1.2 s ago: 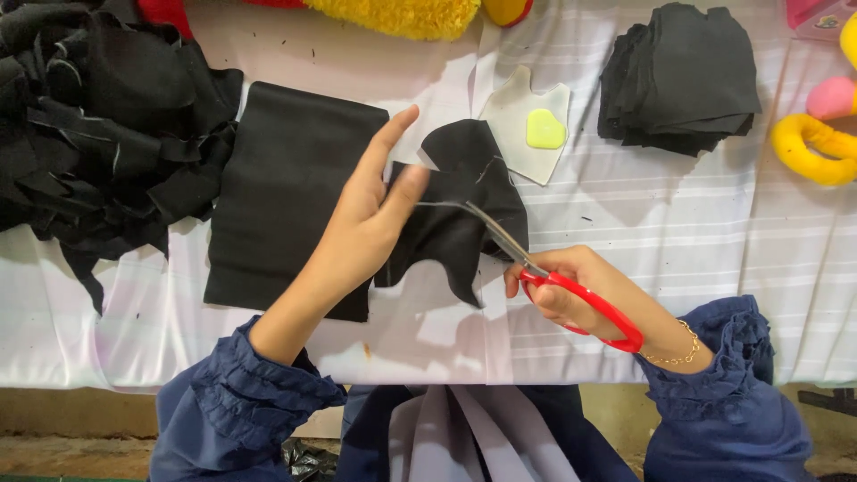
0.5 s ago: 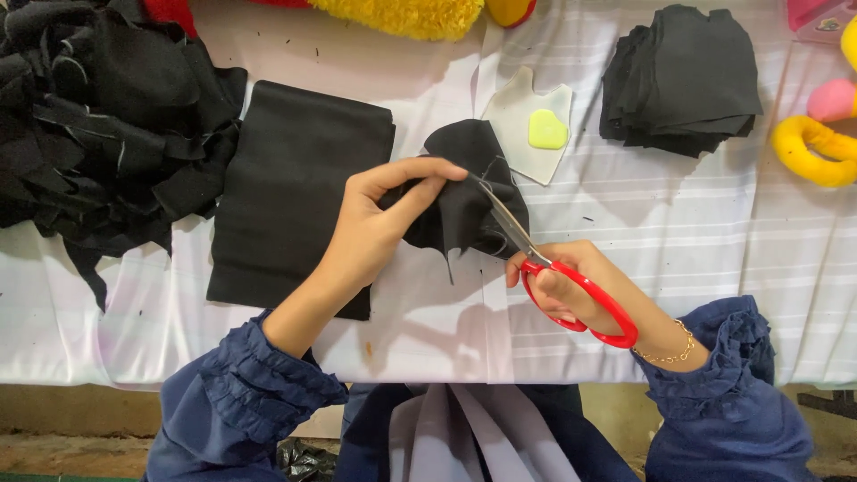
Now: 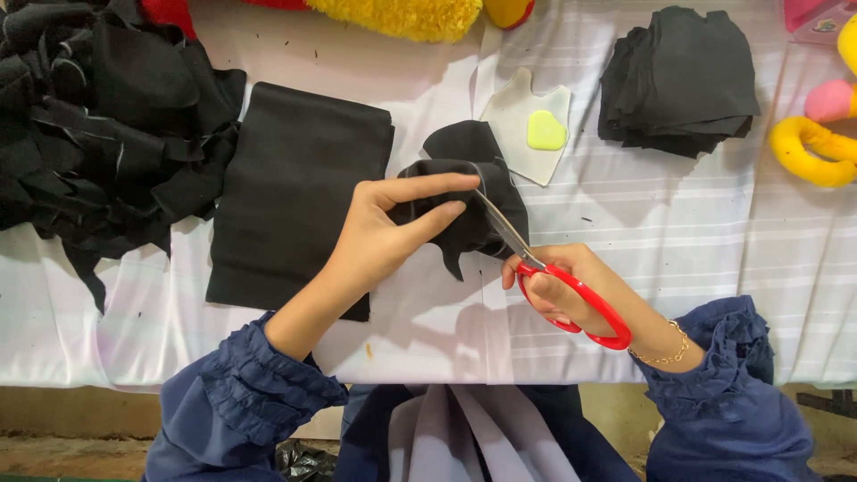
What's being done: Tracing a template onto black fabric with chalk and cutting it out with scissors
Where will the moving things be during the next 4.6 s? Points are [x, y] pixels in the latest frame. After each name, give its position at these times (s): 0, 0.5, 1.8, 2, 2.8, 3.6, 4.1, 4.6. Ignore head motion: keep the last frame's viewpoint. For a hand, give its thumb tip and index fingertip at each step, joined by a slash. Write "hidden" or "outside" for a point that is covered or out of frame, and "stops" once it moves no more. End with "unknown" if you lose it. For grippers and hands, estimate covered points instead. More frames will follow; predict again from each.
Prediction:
left hand: [464, 205]/[475, 179] [464, 203]/[449, 136] [477, 220]/[465, 143] [481, 226]/[470, 148] [483, 232]/[475, 151] [487, 233]/[479, 154] [486, 232]/[477, 154] [493, 237]/[487, 163]
right hand: [525, 281]/[510, 292] [524, 263]/[505, 287] [553, 279]/[520, 315] [544, 283]/[509, 305] [542, 285]/[484, 284] [528, 266]/[500, 288] [524, 260]/[506, 292] [543, 276]/[507, 316]

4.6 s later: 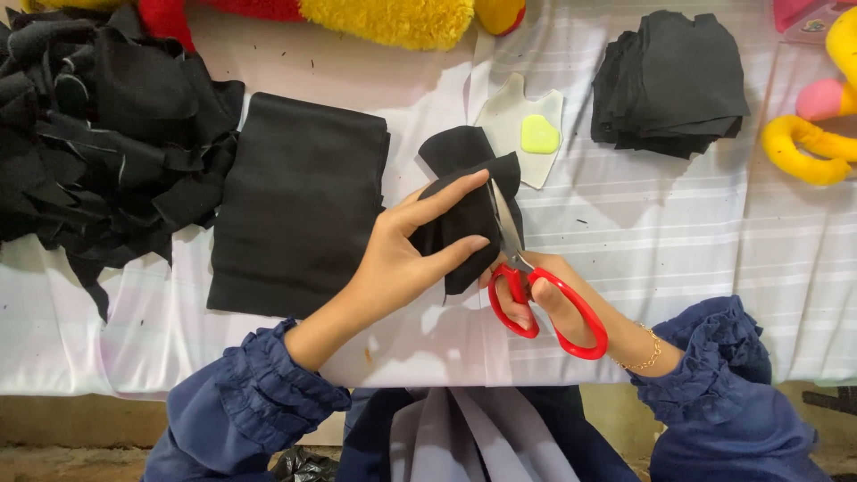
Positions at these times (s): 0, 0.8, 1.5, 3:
left hand: [485, 241]/[478, 168] [490, 243]/[470, 158] [457, 204]/[439, 141] [492, 263]/[503, 223]
right hand: [534, 278]/[502, 318] [526, 255]/[527, 309] [524, 270]/[500, 307] [521, 243]/[522, 257]

